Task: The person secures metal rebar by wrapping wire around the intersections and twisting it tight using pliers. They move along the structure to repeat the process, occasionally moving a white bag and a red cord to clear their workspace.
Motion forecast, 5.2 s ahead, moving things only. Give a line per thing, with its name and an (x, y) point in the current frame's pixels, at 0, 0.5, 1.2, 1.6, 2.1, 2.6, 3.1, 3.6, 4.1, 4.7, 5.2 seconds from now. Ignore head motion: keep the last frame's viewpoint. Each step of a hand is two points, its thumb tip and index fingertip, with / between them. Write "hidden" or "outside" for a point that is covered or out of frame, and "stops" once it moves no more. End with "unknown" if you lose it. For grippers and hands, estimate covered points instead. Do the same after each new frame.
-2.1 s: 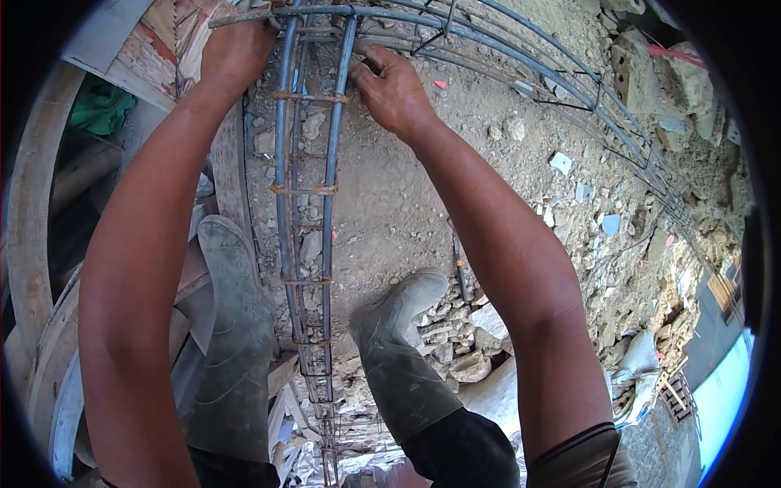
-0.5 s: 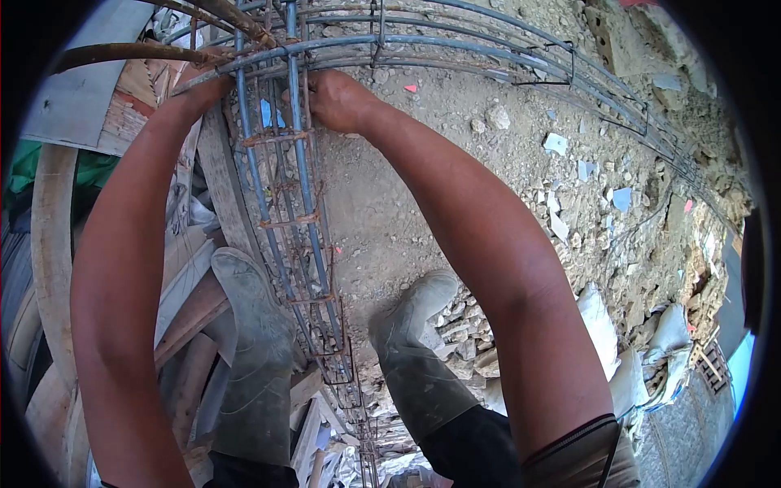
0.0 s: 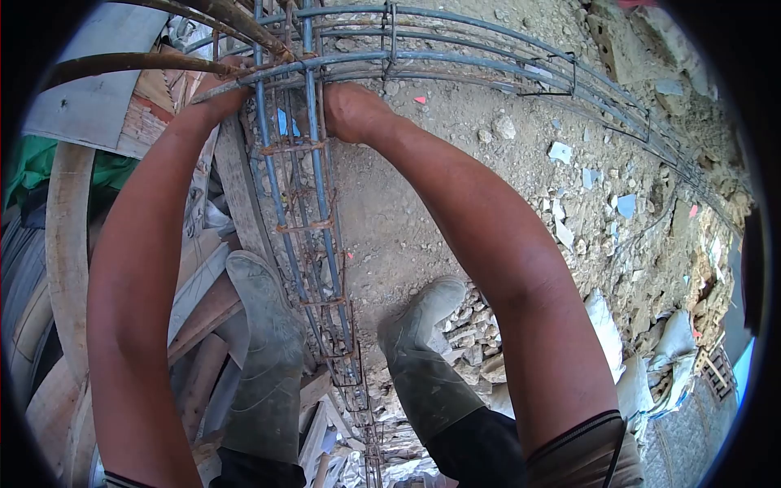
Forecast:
black pincer pliers with orange bands: (473, 263) (473, 263) (473, 263) (473, 263) (473, 263) (477, 255) (292, 346) (252, 237) (245, 160) (229, 167) (226, 172)
left hand: (253, 81)/(254, 66) (263, 99)/(265, 97) (277, 115)/(269, 100) (262, 98)/(266, 103) (258, 100)/(254, 106) (264, 99)/(263, 110) (265, 113)/(258, 115) (257, 107)/(262, 124) (251, 111)/(249, 117) (255, 148)/(248, 157) (252, 156)/(245, 164)
right hand: (313, 114)/(320, 109) (314, 110)/(304, 107) (321, 92)/(313, 106) (356, 112)/(340, 109) (494, 292)/(512, 258) (486, 291)/(500, 253) (305, 389)/(304, 341) (240, 267)/(258, 238) (229, 188)/(232, 166) (211, 182)/(230, 178) (200, 201)/(216, 203)

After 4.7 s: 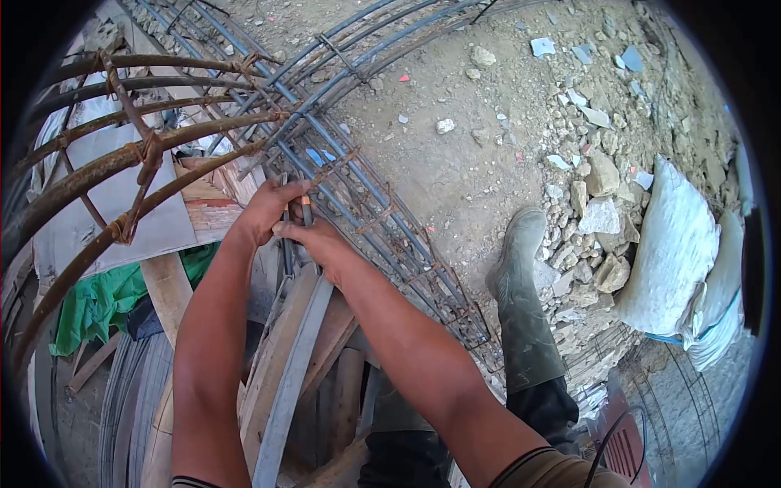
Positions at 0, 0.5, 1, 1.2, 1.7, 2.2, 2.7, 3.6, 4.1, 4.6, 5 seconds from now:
black pincer pliers with orange bands: (294, 210) (294, 215) (295, 210) (294, 213) (295, 215) (294, 218) (310, 252) hidden hidden hidden hidden
left hand: (305, 186)/(304, 195) (306, 193)/(305, 201) (310, 194)/(305, 200) (306, 186)/(308, 198) (306, 187)/(307, 204) (307, 187)/(309, 198) (324, 221)/(315, 234) unknown
right hand: (285, 227)/(299, 217) (285, 244)/(298, 240) (286, 236)/(301, 231) (293, 227)/(279, 233) (291, 224)/(275, 237) (297, 215)/(280, 234) (309, 297)/(333, 283) unknown

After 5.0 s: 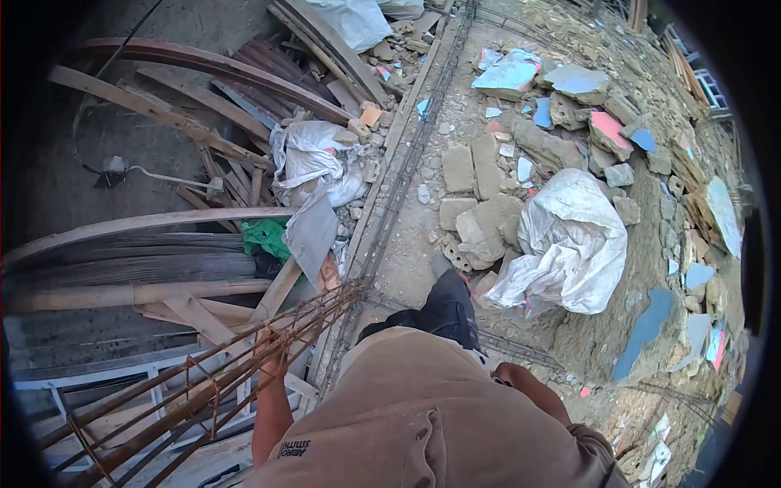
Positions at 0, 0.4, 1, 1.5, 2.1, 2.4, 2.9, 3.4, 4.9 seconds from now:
black pincer pliers with orange bands: (512, 290) (520, 200) (480, 167) (391, 114) (290, 147) (353, 198) (423, 243) (402, 267) (402, 267)
thin metal tie wire: hidden hidden hidden hidden hidden hidden (434, 267) (354, 234) (302, 249)
left hand: (267, 328)/(274, 328) (263, 347)/(269, 342) (263, 345)/(274, 345) (264, 347)/(270, 344) (396, 306)/(406, 304) (413, 266)/(422, 263) (425, 260)/(426, 258) (358, 237)/(362, 234) (342, 245)/(347, 240)
right hand: (490, 373)/(495, 375) (512, 203)/(511, 201) (460, 169)/(460, 168) (369, 120)/(372, 117) (274, 142)/(272, 141) (323, 189)/(322, 189) (387, 238)/(382, 239) (350, 234)/(352, 230) (250, 258)/(249, 247)

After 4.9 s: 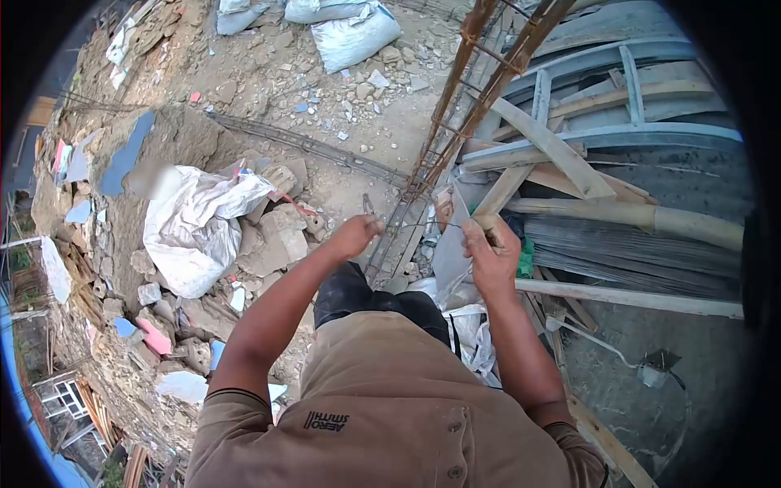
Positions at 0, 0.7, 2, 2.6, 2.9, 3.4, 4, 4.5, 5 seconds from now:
thin metal tie wire: (421, 224) (375, 198) (402, 198) (403, 197) (403, 195) (404, 193) (407, 194) (401, 194) hidden
left hand: (385, 227)/(382, 233) (368, 212)/(372, 200) (401, 190)/(405, 188) (404, 188)/(408, 188) (403, 189)/(406, 187) (403, 189)/(405, 187) (403, 187)/(404, 189) stops
right hand: (475, 218)/(477, 233) (380, 188)/(379, 193) (401, 204)/(405, 201) (401, 201)/(406, 198) (401, 195)/(407, 193) (400, 194)/(406, 191) (401, 201)/(405, 198) (405, 211)/(405, 210) (363, 215)/(375, 209)

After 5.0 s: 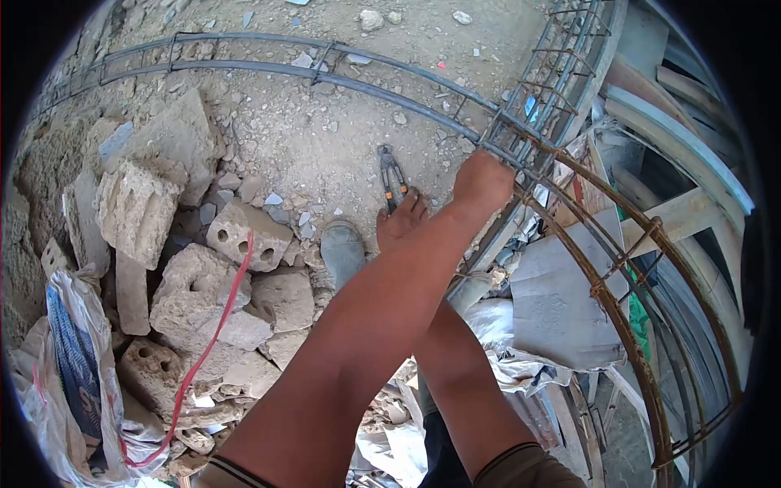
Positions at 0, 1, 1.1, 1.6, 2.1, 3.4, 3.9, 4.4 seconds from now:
black pincer pliers with orange bands: (394, 184) (467, 217) (460, 217) (464, 225) (466, 217) stops
left hand: (504, 177)/(497, 176) (496, 170)/(489, 168) (497, 170)/(490, 169) (495, 209)/(469, 211) (494, 213)/(468, 208) (503, 222)/(472, 225) (505, 215)/(477, 218) (505, 224)/(470, 213)
right hand: (385, 214)/(415, 194) (457, 210)/(458, 194) (455, 210)/(459, 196) (463, 233)/(449, 227) (438, 227)/(448, 229) (436, 216)/(425, 216) (452, 213)/(428, 210) (442, 201)/(434, 210)

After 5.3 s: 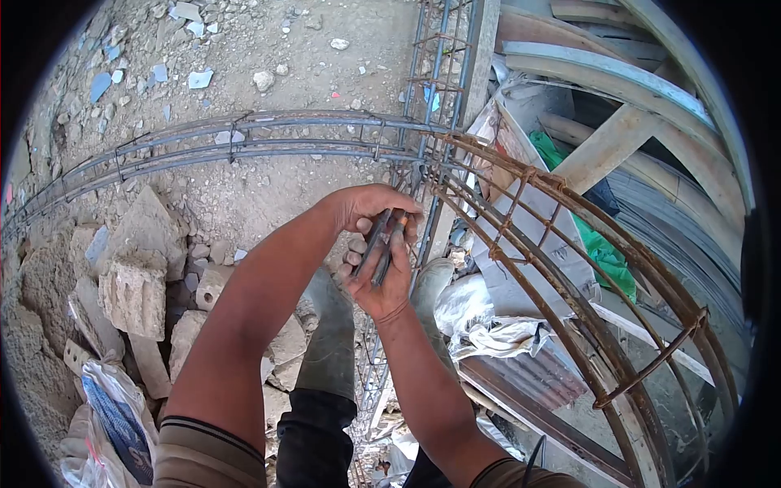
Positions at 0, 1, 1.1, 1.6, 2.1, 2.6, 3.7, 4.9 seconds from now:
black pincer pliers with orange bands: (387, 233) (395, 234) (384, 235) (411, 225) (407, 234) (316, 207) stops
thin metal tie wire: hidden hidden hidden (395, 188) (327, 215) (334, 291) (406, 160) (412, 160)
left hand: (421, 208)/(416, 223) (416, 224)/(397, 221) (423, 210)/(414, 222) (413, 197)/(413, 206) (328, 206)/(333, 208) (330, 296)/(329, 293) (374, 151)/(376, 149) (391, 154)/(395, 157)
right hand: (397, 227)/(368, 225) (369, 238)/(370, 239) (385, 236)/(379, 236) (396, 254)/(410, 242) (387, 279)/(386, 268) (350, 295)/(340, 271) (457, 176)/(452, 170) (453, 162)/(446, 158)

